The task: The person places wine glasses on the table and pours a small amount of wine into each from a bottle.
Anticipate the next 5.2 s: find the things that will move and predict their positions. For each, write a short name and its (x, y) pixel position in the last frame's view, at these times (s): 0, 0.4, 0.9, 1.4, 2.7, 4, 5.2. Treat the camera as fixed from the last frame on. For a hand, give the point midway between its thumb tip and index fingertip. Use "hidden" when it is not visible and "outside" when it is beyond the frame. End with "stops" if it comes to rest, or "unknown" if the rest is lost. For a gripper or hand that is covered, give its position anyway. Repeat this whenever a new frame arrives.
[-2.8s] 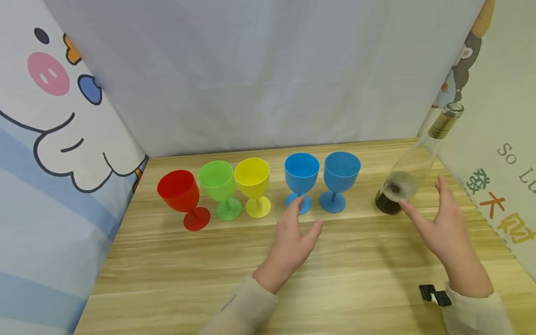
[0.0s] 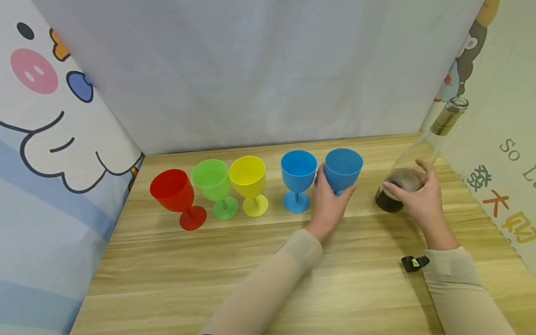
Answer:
blue plastic wine glass: (341, 175) (343, 181) (346, 189) (338, 200) (310, 209) (306, 212) (305, 213)
clear glass wine bottle: (416, 163) (416, 162) (416, 164) (422, 166) (398, 185) (411, 195) (419, 190)
left hand: (331, 172) (335, 178) (338, 186) (330, 197) (302, 206) (298, 209) unknown
right hand: (391, 170) (390, 170) (390, 171) (393, 174) (391, 188) (411, 192) (418, 188)

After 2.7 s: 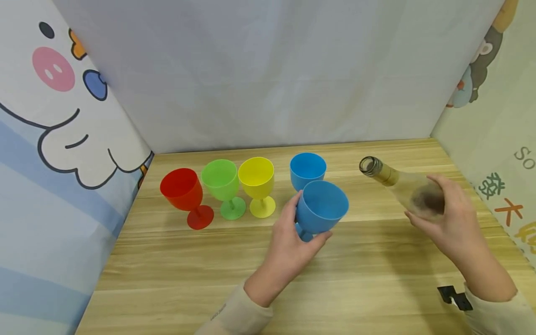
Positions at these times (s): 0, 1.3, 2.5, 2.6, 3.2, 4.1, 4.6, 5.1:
clear glass wine bottle: (410, 190) (423, 200) (431, 195) (431, 195) (436, 195) (434, 195) (434, 194) (430, 196)
right hand: (402, 193) (422, 198) (430, 193) (430, 193) (431, 191) (431, 190) (430, 190) (427, 194)

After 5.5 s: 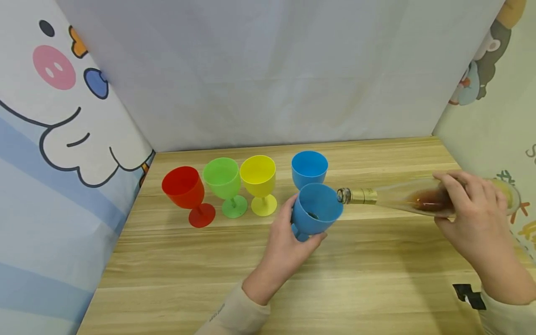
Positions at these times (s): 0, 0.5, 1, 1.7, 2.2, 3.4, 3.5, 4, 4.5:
blue plastic wine glass: (316, 213) (319, 213) (336, 209) (357, 199) (360, 190) (360, 177) stops
clear glass wine bottle: (428, 197) (421, 196) (436, 187) (447, 183) (449, 183) (445, 186) stops
left hand: (307, 210) (311, 211) (326, 205) (346, 198) (349, 188) (350, 176) (349, 176) (341, 187) (333, 203)
right hand: (427, 196) (422, 198) (420, 194) (417, 192) (418, 193) (413, 195) stops

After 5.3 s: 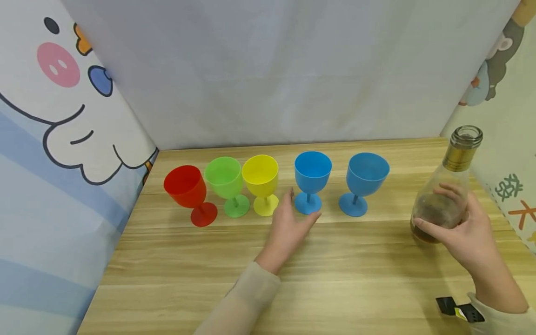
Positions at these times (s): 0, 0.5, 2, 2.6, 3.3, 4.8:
blue plastic wine glass: (312, 178) (312, 178) (315, 191) (311, 202) (311, 211) (309, 217)
clear glass wine bottle: (444, 191) (440, 193) (434, 193) (427, 196) (409, 203) (421, 205)
left hand: (299, 197) (301, 185) (307, 189) (304, 199) (302, 209) (302, 215)

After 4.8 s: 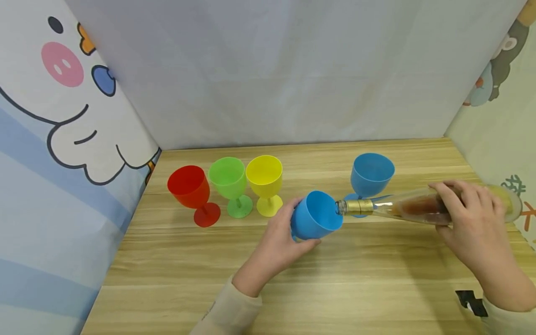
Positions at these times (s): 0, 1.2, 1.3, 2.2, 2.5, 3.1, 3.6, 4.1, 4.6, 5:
blue plastic wine glass: (314, 218) (314, 219) (314, 219) (313, 220) (313, 220) (313, 220) (314, 220) (314, 218) (311, 213) (312, 204)

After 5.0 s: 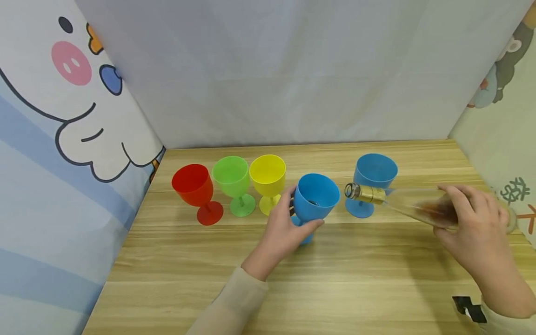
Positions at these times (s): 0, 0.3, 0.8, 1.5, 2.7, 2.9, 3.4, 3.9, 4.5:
blue plastic wine glass: (314, 204) (317, 196) (320, 187) (323, 180) stops
clear glass wine bottle: (429, 207) (426, 202) (427, 200) (433, 194) (432, 197) (432, 196) stops
left hand: (307, 199) (310, 192) (312, 185) (314, 178) (311, 181) (308, 188) (303, 198) (295, 202) (280, 202)
right hand: (427, 207) (423, 205) (416, 205) (412, 205) (408, 206) (407, 206) stops

